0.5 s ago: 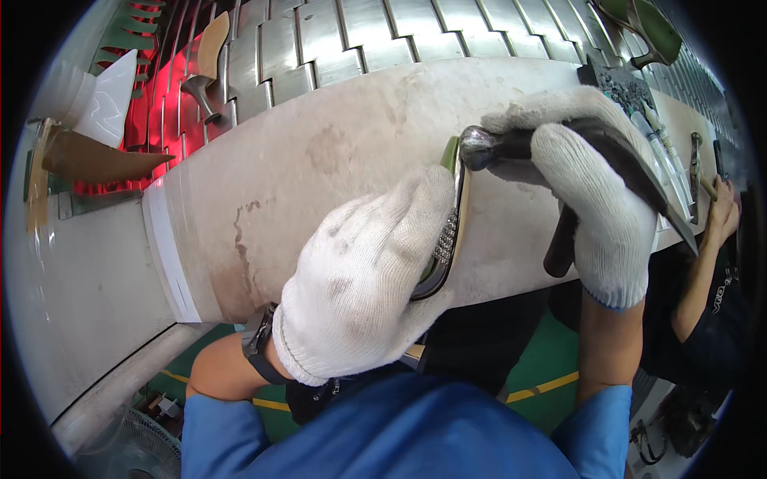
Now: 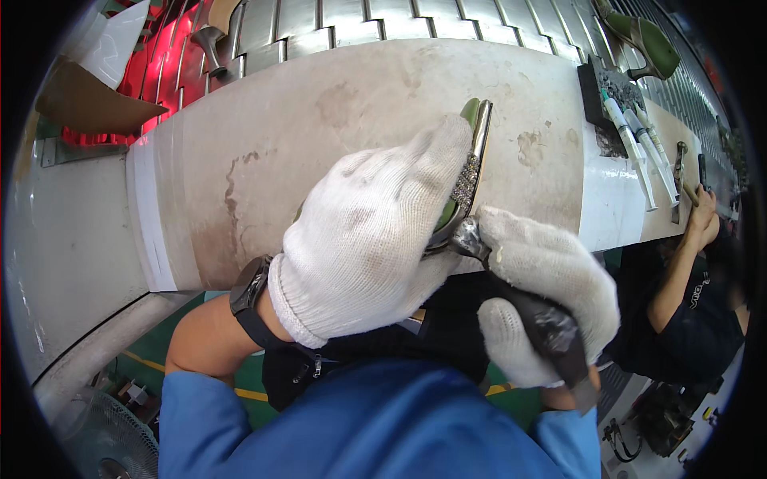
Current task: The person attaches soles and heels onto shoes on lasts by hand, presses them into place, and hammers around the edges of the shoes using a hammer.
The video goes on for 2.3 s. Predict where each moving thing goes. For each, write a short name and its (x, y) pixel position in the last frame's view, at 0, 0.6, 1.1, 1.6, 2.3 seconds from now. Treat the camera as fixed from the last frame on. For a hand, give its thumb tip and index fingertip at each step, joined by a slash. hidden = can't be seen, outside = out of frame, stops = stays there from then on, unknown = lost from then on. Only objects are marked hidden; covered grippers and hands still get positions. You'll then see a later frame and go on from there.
green high-heeled shoe with rhinestone band: (459, 204) (431, 211) (434, 208) (435, 209) (458, 219)
cobbler's hammer: (533, 314) (452, 351) (422, 353) (419, 368) (593, 255)
left hand: (444, 244)/(471, 125) (404, 268)/(427, 153) (396, 263)/(421, 161) (404, 267)/(424, 154) (460, 235)/(449, 131)
right hand: (478, 320)/(503, 258) (420, 320)/(443, 299) (391, 323)/(411, 304) (384, 332)/(392, 310) (559, 233)/(542, 191)

